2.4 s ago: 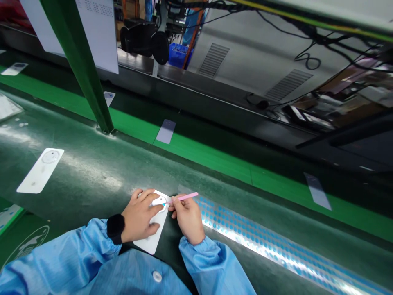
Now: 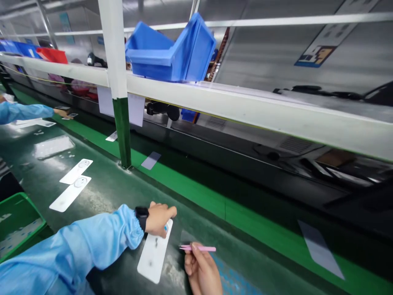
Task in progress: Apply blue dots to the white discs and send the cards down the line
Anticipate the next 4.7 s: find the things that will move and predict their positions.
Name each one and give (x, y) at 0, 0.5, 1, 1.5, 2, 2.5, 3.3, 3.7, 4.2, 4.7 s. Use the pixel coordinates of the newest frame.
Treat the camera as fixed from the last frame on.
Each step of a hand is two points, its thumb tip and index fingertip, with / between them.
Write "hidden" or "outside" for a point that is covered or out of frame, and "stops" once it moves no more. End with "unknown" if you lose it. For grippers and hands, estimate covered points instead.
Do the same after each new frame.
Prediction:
pink tweezers: (198, 248) (202, 249) (206, 249) (218, 245) (220, 244) (218, 238) (184, 245) (184, 241) stops
white card with disc: (155, 248) (119, 146) stops
white card with disc: (151, 160) (152, 181) (153, 207) (154, 243) (148, 250) (145, 255) (149, 272) stops
left hand: (164, 237)/(173, 218) (166, 155)/(163, 150) unknown

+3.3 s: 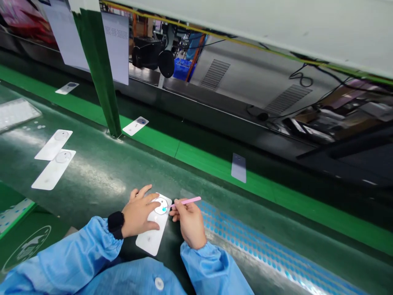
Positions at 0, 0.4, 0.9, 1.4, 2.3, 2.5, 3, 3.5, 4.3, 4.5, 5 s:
pink tweezers: (185, 202) (184, 199) (184, 200) (183, 200) (183, 200) (188, 204) (188, 203) (188, 204) (213, 203) (216, 201) (216, 200)
white card with disc: (154, 225) (154, 225) (154, 225) (154, 226) (153, 225) (152, 224) (150, 224) (148, 225) (150, 182) (151, 139) (138, 126)
white card with disc: (239, 167) (239, 167) (239, 167) (239, 167) (239, 167) (239, 167) (239, 167) (239, 167) (239, 167) (239, 167) (193, 135)
left hand: (157, 230)/(160, 207) (158, 230)/(160, 208) (158, 229)/(160, 208) (157, 229)/(160, 208) (157, 228)/(163, 212) (157, 227)/(162, 210) (156, 228)/(162, 210) (156, 227)/(161, 211) (157, 175)/(162, 168) (161, 129)/(164, 127) (181, 149)/(176, 142)
right hand: (173, 198)/(174, 204) (172, 195)/(175, 202) (172, 195)/(174, 203) (172, 195)/(173, 202) (172, 197)/(172, 202) (178, 198)/(177, 202) (178, 198)/(177, 202) (178, 198)/(177, 202) (209, 198)/(204, 202) (213, 199)/(207, 202) (214, 197)/(207, 201)

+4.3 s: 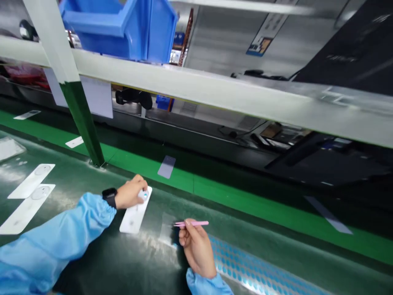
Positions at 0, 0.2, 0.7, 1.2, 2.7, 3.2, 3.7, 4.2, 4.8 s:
pink tweezers: (191, 224) (195, 222) (195, 221) (198, 221) (168, 221) stops
white card with disc: (136, 210) (141, 163) (96, 148) stops
white card with disc: (166, 166) (166, 166) (162, 161) (154, 160) (140, 254) (140, 255) (139, 254) stops
left hand: (139, 200)/(144, 193) (141, 155)/(144, 153) (163, 171)/(159, 165) (145, 158)/(149, 156) (141, 259)/(145, 234) (145, 264)/(148, 237) (144, 263)/(147, 237) (143, 262)/(147, 237) (141, 261)/(149, 237)
right hand: (185, 219)/(184, 225) (191, 219)/(188, 224) (192, 217)/(188, 223) (191, 215)/(190, 220) (157, 219)/(162, 226) (155, 217)/(160, 224) stops

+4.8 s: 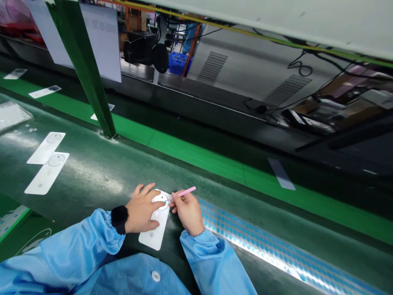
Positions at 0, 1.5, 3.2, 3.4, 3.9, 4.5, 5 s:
pink tweezers: (182, 193) (190, 194) (200, 195) (212, 196) (210, 199) (207, 199) (181, 189)
white card with disc: (155, 220) (164, 223) (151, 124) stops
white card with disc: (47, 173) (47, 173) (71, 176) (104, 187) (153, 208) (153, 213) (152, 216)
left hand: (157, 225)/(163, 207) (157, 223)/(162, 201) (78, 186)/(84, 176) (101, 197)/(112, 189) (154, 216)/(159, 205) (154, 224)/(161, 204) (154, 226)/(157, 210)
right hand: (171, 192)/(173, 196) (181, 192)/(180, 195) (192, 190)/(193, 192) (202, 193)/(203, 195) (198, 194)/(201, 198) (198, 196)/(200, 201) (171, 188)/(174, 194)

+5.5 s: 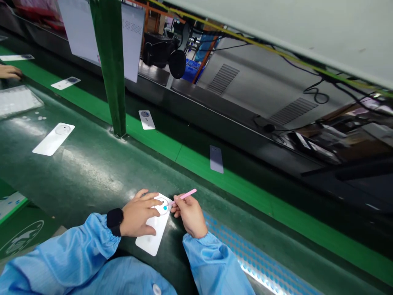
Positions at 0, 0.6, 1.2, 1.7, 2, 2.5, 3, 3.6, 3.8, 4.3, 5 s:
pink tweezers: (183, 197) (183, 196) (183, 196) (183, 197) (183, 198) (182, 200) (188, 202) (188, 201) (188, 202) (188, 202) (195, 201)
white card with disc: (154, 225) (156, 225) (156, 224) (157, 224) (158, 224) (162, 227) (170, 229) (172, 230) (171, 232) (170, 236) (171, 240)
left hand: (154, 237)/(159, 219) (154, 235)/(158, 219) (154, 233)/(158, 219) (154, 232)/(158, 218) (153, 231)/(161, 214) (156, 232)/(163, 211) (153, 230)/(161, 210) (152, 227)/(160, 209) (152, 227)/(160, 208) (153, 224)/(157, 210) (153, 215)/(161, 195)
right hand: (172, 194)/(174, 201) (171, 194)/(173, 201) (171, 194)/(174, 201) (171, 194)/(172, 201) (171, 195)/(172, 202) (173, 197)/(172, 201) (180, 199)/(177, 201) (179, 199)/(176, 201) (180, 198)/(177, 201) (180, 198)/(177, 201) (191, 198)/(186, 199)

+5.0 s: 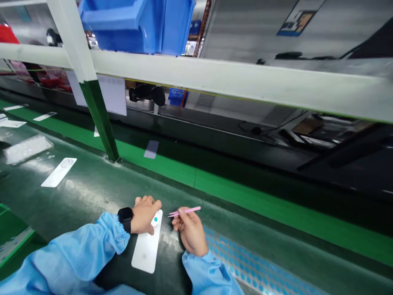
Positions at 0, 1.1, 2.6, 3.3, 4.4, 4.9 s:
pink tweezers: (185, 211) (185, 211) (204, 228) (189, 216) stops
white card with disc: (147, 241) (141, 152) stops
white card with disc: (151, 149) (145, 145) (162, 247) stops
left hand: (150, 234)/(157, 212) (145, 148)/(145, 144) (159, 255)/(166, 230) (160, 255)/(166, 236) (161, 256)/(165, 239) (161, 255)/(165, 239)
right hand: (179, 209)/(178, 212) (183, 207)/(180, 212) (191, 225)/(196, 232) (176, 215)/(182, 222) stops

